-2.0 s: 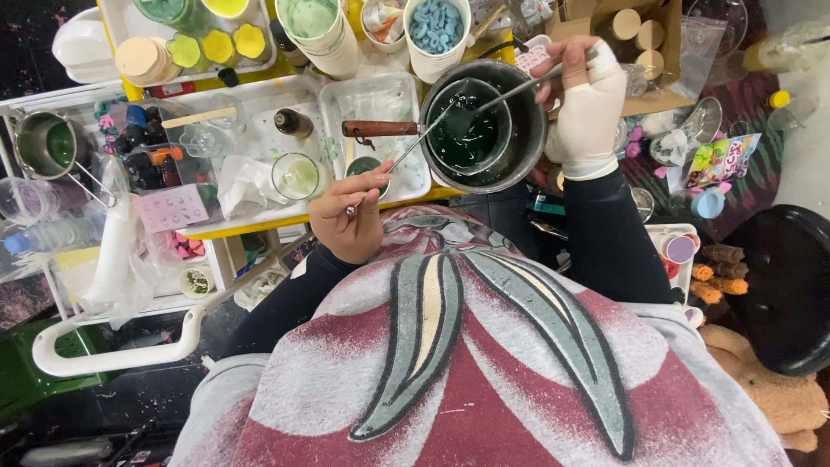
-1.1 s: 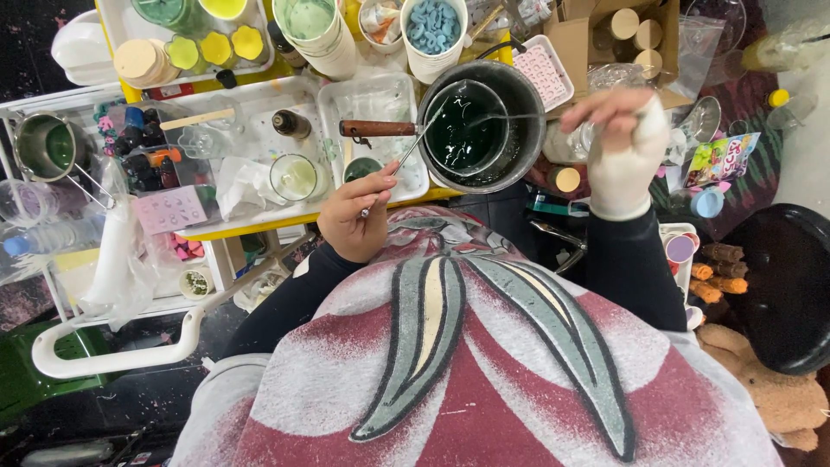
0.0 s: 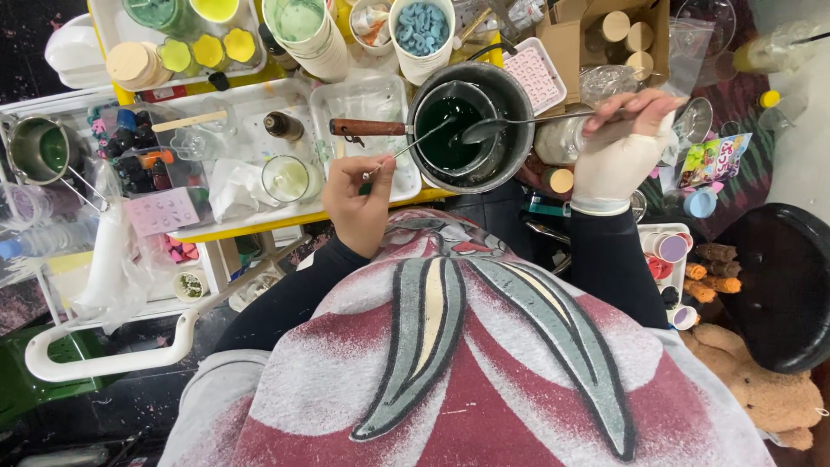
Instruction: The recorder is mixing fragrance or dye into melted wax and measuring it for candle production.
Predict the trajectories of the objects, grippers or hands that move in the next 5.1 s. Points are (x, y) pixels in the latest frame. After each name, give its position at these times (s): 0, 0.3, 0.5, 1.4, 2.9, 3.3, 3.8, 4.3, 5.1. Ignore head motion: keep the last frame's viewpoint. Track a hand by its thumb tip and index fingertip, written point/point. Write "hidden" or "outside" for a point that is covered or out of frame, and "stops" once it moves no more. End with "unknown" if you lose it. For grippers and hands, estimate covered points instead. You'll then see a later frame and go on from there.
long metal spoon: (547, 118) (548, 107) (549, 105) (543, 100) (533, 113) (514, 121) (529, 132) (547, 113) (539, 108)
thin metal stirring rod: (410, 147) (416, 145) (416, 146) (420, 161) (412, 151) (410, 151) (411, 147) (413, 138) (403, 133)
left hand: (389, 167)/(374, 165) (393, 161)/(380, 159) (389, 160)/(372, 153) (379, 167)/(368, 158) (384, 167)/(373, 156) (377, 167)/(366, 158) (378, 163)/(362, 153) (375, 156)/(356, 143) (367, 150)/(346, 139)
right hand: (676, 105)/(633, 112) (672, 85)/(626, 88) (672, 91)/(622, 95) (655, 79)/(612, 87) (636, 91)/(602, 100) (526, 150)/(544, 148) (633, 136)/(605, 140) (660, 164)/(627, 149) (659, 82)/(622, 92)

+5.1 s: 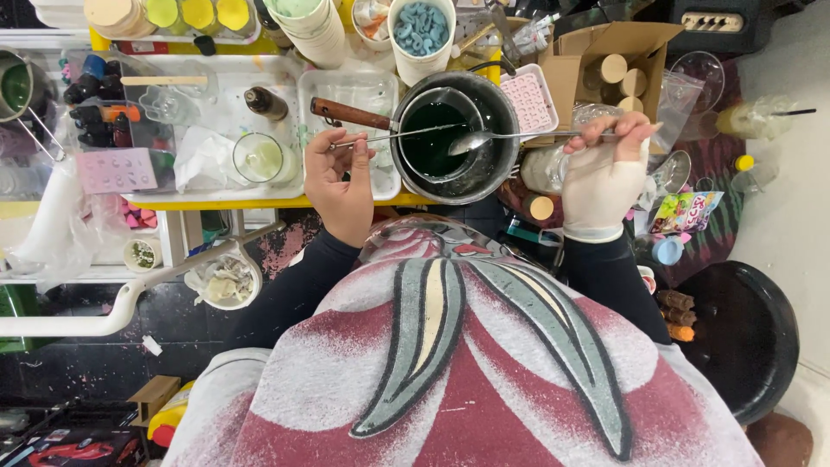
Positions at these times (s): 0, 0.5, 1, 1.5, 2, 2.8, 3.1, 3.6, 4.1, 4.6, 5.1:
long metal spoon: (538, 134) (536, 130) (509, 160) (475, 180) (426, 166) (486, 151) (483, 155) (475, 149) (419, 185) (431, 160) (445, 135)
thin metal stirring rod: (402, 135) (401, 135) (388, 135) (363, 129) (347, 135) (355, 131) (353, 132) (352, 132) stops
left hand: (363, 146)/(344, 131) (363, 146)/(344, 132) (355, 143)/(338, 129) (335, 138)/(324, 132) (322, 146)/(313, 144) (330, 143)/(319, 138) (328, 144)/(319, 138) (327, 145)/(316, 141) (322, 145)/(313, 140) stops
right hand: (655, 129)/(619, 132) (656, 153)/(621, 148) (617, 205)/(586, 191) (567, 226)/(548, 208) (451, 197)/(460, 194) (580, 170)/(551, 170) (581, 166)/(553, 164) (577, 180)/(546, 175) (461, 209)/(459, 203) (480, 149)/(477, 145) (492, 114)/(488, 121)

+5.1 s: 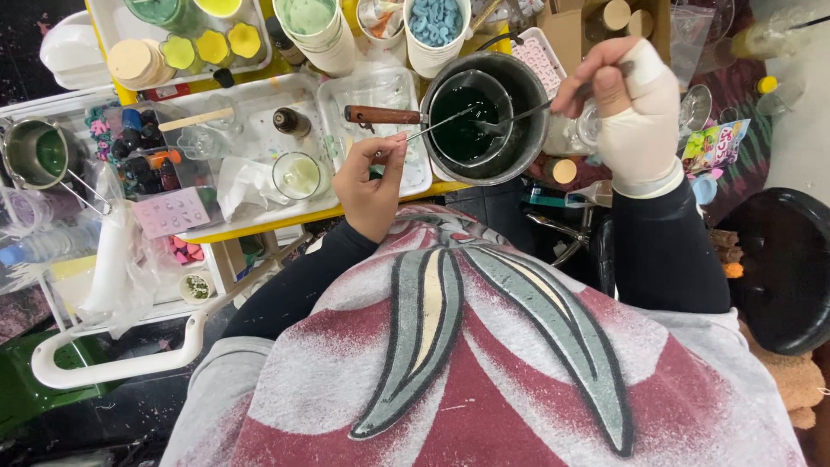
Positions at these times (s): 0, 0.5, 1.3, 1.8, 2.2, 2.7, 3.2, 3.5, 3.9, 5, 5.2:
long metal spoon: (541, 108) (515, 106) (509, 90) (543, 90) (540, 81) (538, 100) (505, 140) (517, 148) (533, 93) (561, 109) (525, 127)
thin metal stirring rod: (427, 130) (426, 131) (424, 130) (429, 126) (433, 125) (437, 131) (440, 126) (445, 116) (442, 117) (448, 118) (449, 122)
left hand: (402, 146)/(394, 144) (402, 147)/(394, 145) (400, 151)/(391, 147) (408, 150)/(400, 150) (414, 151)/(407, 150) (420, 152)/(411, 150) (425, 131)/(414, 129) (428, 112)/(416, 105) (422, 106)/(408, 106) (419, 118)/(410, 107) (431, 122)/(423, 112)
right hand: (597, 74)/(586, 83) (561, 48)/(555, 61) (542, 28)/(539, 48) (601, 46)/(589, 57) (595, 39)/(581, 51) (599, 70)/(587, 85) (523, 209)/(533, 192) (532, 218)/(542, 200) (581, 109)/(575, 113) (639, 144)/(627, 133) (588, 173)/(579, 161)

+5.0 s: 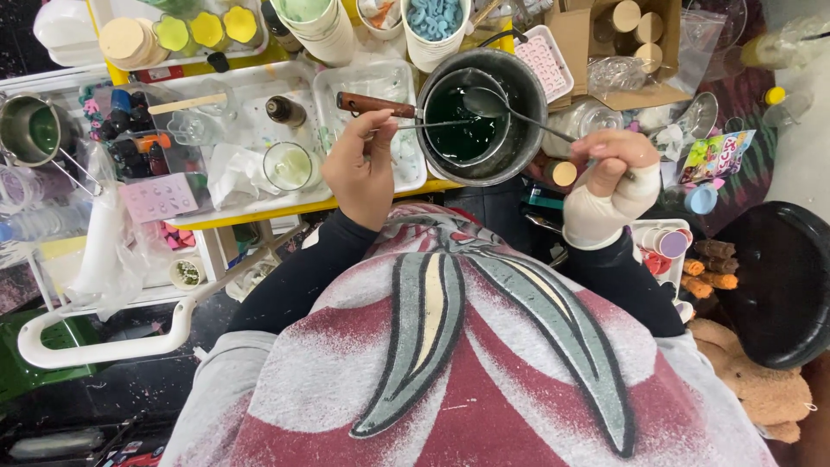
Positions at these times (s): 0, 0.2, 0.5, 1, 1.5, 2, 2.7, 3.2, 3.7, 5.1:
long metal spoon: (534, 123) (498, 139) (508, 137) (528, 105) (541, 119) (503, 136) (516, 139) (532, 107) (535, 113) (501, 154)
left hand: (394, 124)/(385, 113) (405, 129)/(396, 119) (405, 130)/(394, 113) (393, 129)/(384, 118) (395, 117)/(383, 99) (401, 124)/(392, 110) (409, 131)/(396, 111) (399, 138)/(396, 129) (398, 139)/(396, 130) (411, 141)/(408, 134)
right hand: (608, 163)/(600, 151) (557, 190)/(551, 176) (544, 180)/(541, 177) (603, 80)/(583, 86) (638, 113)/(615, 118) (564, 188)/(559, 174) (543, 185)/(543, 181) (596, 109)/(582, 112) (640, 95)/(614, 100) (530, 208)/(534, 204)

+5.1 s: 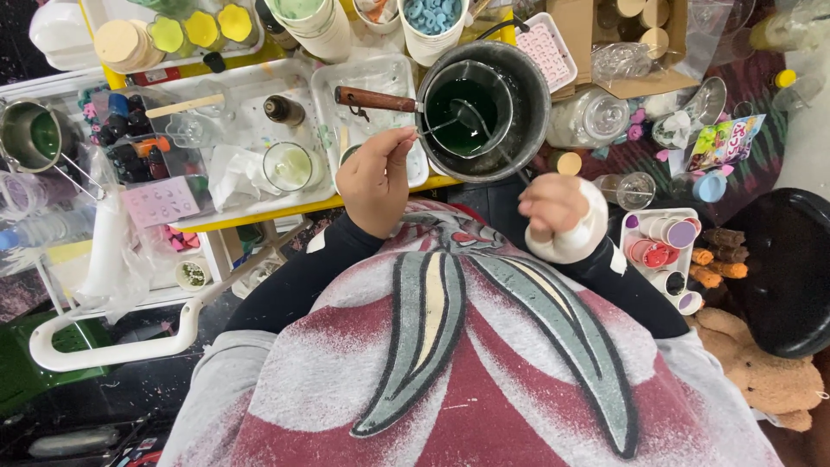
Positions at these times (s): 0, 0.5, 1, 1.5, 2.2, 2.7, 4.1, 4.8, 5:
long metal spoon: (499, 149) (501, 151) (515, 150) (508, 152) (515, 135) (530, 125) (562, 119) (572, 117) (571, 117)
thin metal stirring rod: (425, 132) (427, 137) (431, 137) (425, 133) (427, 136) (440, 140) (434, 116) stops
left hand: (409, 138)/(406, 131) (410, 140)/(399, 120) (412, 139)/(395, 114) (409, 137)/(398, 119) (406, 154)/(424, 145) (412, 161)/(435, 157) (408, 125)/(380, 94) (404, 124)/(394, 102) (404, 123)/(392, 101)
right hand: (530, 203)/(534, 199) (531, 218)/(535, 213) (532, 202)/(536, 200) (541, 202)/(546, 198) (557, 182)/(551, 174) (572, 171)/(570, 164) (687, 122)/(643, 128) (704, 112)/(659, 121) (701, 109)/(656, 118)

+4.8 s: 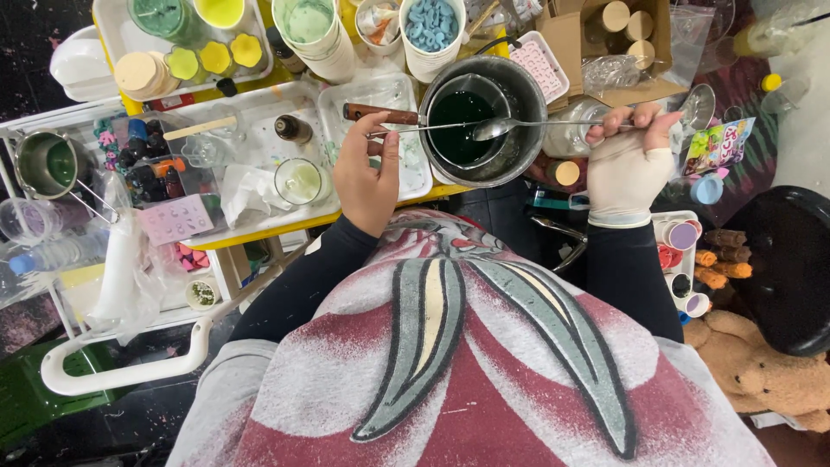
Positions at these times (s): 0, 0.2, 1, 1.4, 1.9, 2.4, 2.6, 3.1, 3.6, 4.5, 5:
long metal spoon: (558, 122) (557, 122) (559, 130) (606, 114) (592, 124) (554, 116) (478, 163) (283, 171) (200, 196) (271, 168) (283, 176)
thin metal stirring rod: (428, 127) (427, 127) (425, 127) (417, 123) (447, 131) stops
left hand: (394, 134)/(383, 114) (394, 134)/(381, 113) (390, 134)/(374, 110) (385, 133)/(353, 103) (386, 150)/(341, 113) (323, 167)/(289, 141) (272, 176)/(247, 154) (282, 229)/(302, 224) (225, 235)/(240, 237) (274, 199)/(267, 203) (270, 214)/(262, 211)
right hand: (684, 112)/(642, 122) (681, 109)/(639, 119) (669, 105)/(625, 125) (747, 111)/(687, 118) (727, 90)/(669, 119) (685, 126)/(643, 146) (603, 169)/(567, 193) (312, 287)/(302, 252) (233, 308)/(205, 286) (389, 253)/(378, 251) (428, 167)/(452, 140)

